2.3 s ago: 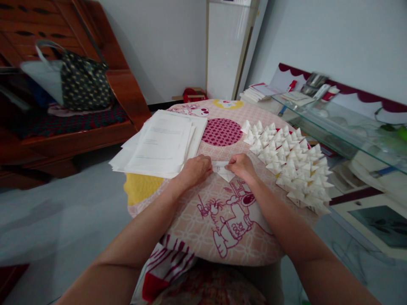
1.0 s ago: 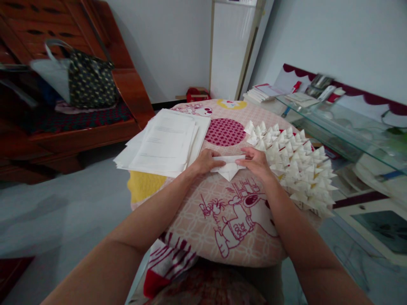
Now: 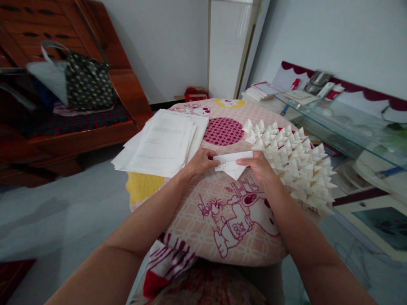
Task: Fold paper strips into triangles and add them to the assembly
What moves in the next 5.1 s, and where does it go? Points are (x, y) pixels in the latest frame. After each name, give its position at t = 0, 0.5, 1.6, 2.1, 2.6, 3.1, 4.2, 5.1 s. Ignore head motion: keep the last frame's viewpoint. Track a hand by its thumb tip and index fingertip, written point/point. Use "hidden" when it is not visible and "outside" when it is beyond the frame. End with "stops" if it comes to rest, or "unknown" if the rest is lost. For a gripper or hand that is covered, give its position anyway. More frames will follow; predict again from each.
white folded paper piece: (233, 164) (234, 163) (232, 159) (228, 169) (228, 168) (227, 167) (227, 167) (232, 166)
left hand: (218, 164)/(217, 166) (222, 163)/(223, 160) (215, 161)/(221, 161) (216, 177)/(222, 176) (217, 173)/(218, 175) (217, 168)/(215, 171) (217, 168)/(214, 170) (222, 174)/(232, 175)
right hand: (236, 162)/(236, 157) (236, 162)/(236, 157) (242, 159)/(240, 158) (238, 176)/(233, 178) (241, 174)/(238, 176) (238, 167)/(237, 170) (237, 168)/(237, 170) (240, 167)/(240, 168)

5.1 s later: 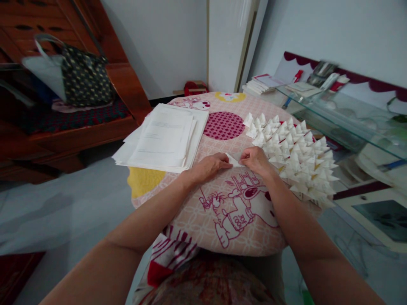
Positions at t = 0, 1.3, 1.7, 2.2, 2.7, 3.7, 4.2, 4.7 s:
left hand: (223, 169)/(233, 170) (220, 167)/(230, 170) (223, 163)/(226, 162) (220, 166)/(226, 162) (207, 166)/(222, 160) (228, 158)/(230, 151) (230, 156)/(230, 145) (231, 159)/(230, 140)
right hand: (241, 162)/(241, 163) (241, 161)/(239, 161) (232, 166)/(230, 166) (232, 166)/(230, 166) (233, 166)/(231, 167) (231, 156)/(230, 152) (236, 152)/(231, 149) (235, 153)/(231, 149)

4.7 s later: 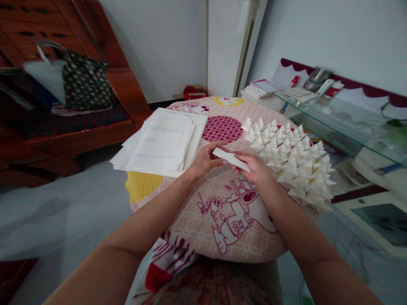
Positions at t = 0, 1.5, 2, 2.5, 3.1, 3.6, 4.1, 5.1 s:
white folded paper piece: (231, 158) (222, 150) (225, 157) (223, 157) (218, 163) (220, 163) (223, 149) (227, 165)
left hand: (229, 163)/(229, 144) (219, 157)/(221, 157) (216, 156)/(222, 148) (218, 145)/(221, 150) (218, 150)/(213, 156) (217, 149)/(215, 155) (225, 150)/(220, 158) (226, 161)/(223, 165)
right hand: (233, 157)/(229, 154) (227, 158)/(224, 157) (231, 155)/(225, 149) (234, 158)/(221, 153) (229, 164)/(216, 158) (227, 158)/(219, 154) (226, 158)/(223, 150) (227, 163)/(224, 155)

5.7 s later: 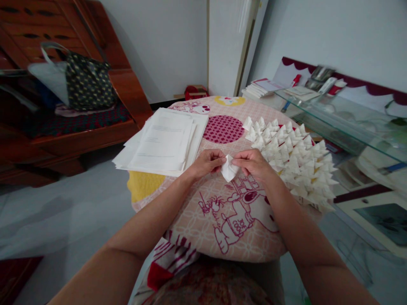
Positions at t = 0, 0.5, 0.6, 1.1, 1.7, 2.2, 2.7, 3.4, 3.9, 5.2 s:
white folded paper piece: (229, 169) (230, 166) (230, 166) (229, 163) (231, 169) (231, 170) (232, 170) (234, 174) (234, 156) (227, 162)
left hand: (230, 160)/(225, 164) (230, 168)/(229, 167) (230, 168)/(229, 167) (233, 167)/(227, 160) (227, 163)/(221, 166) (227, 158)/(227, 162) (228, 161)/(225, 166) (233, 162)/(226, 169) (225, 161)/(223, 160) (222, 159)/(222, 152)
right hand: (231, 162)/(234, 167) (232, 160)/(235, 164) (232, 160)/(234, 164) (232, 161)/(236, 163) (228, 160)/(234, 166) (230, 160)/(232, 165) (232, 161)/(236, 167) (232, 159)/(239, 167) (244, 148)/(247, 154) (231, 158)/(231, 159)

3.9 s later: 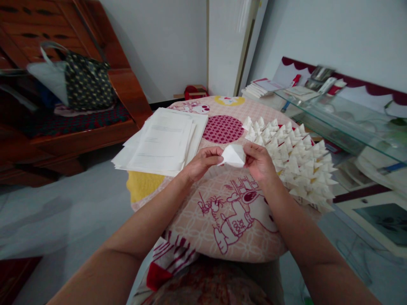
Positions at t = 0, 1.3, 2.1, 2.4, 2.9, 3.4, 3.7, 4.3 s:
white folded paper piece: (233, 156) (227, 162) (229, 169) (228, 169) (228, 169) (229, 171) (229, 174) (221, 159)
left hand: (225, 161)/(222, 160) (221, 159)/(222, 152) (225, 163)/(224, 165) (224, 160)/(226, 159) (226, 162)/(226, 157) (229, 161)/(227, 159) (231, 159)/(224, 165) (221, 146)/(220, 152)
right hand: (244, 149)/(247, 154) (231, 158)/(231, 159) (229, 159)/(233, 165) (230, 160)/(234, 166) (230, 159)/(235, 167) (231, 157)/(233, 163) (230, 159)/(233, 167) (230, 160)/(229, 161)

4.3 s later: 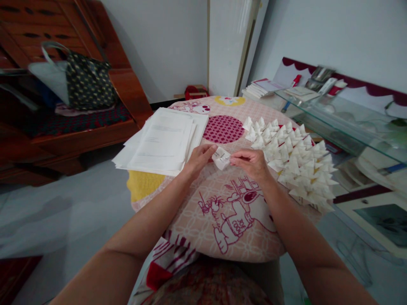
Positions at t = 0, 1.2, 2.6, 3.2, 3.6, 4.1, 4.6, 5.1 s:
white folded paper piece: (221, 158) (224, 166) (223, 162) (224, 165) (229, 166) (233, 161) (231, 163) (231, 174)
left hand: (221, 146)/(220, 152) (230, 158)/(227, 163) (223, 153)/(222, 159) (223, 156)/(220, 164) (230, 164)/(231, 146) (229, 159)/(223, 161) (230, 161)/(225, 165) (224, 167)/(230, 167)
right hand: (230, 160)/(229, 161) (229, 159)/(232, 165) (228, 158)/(231, 162) (228, 158)/(229, 160) (231, 157)/(232, 160) (237, 152)/(237, 155) (234, 154)/(235, 157) (229, 163)/(231, 167)

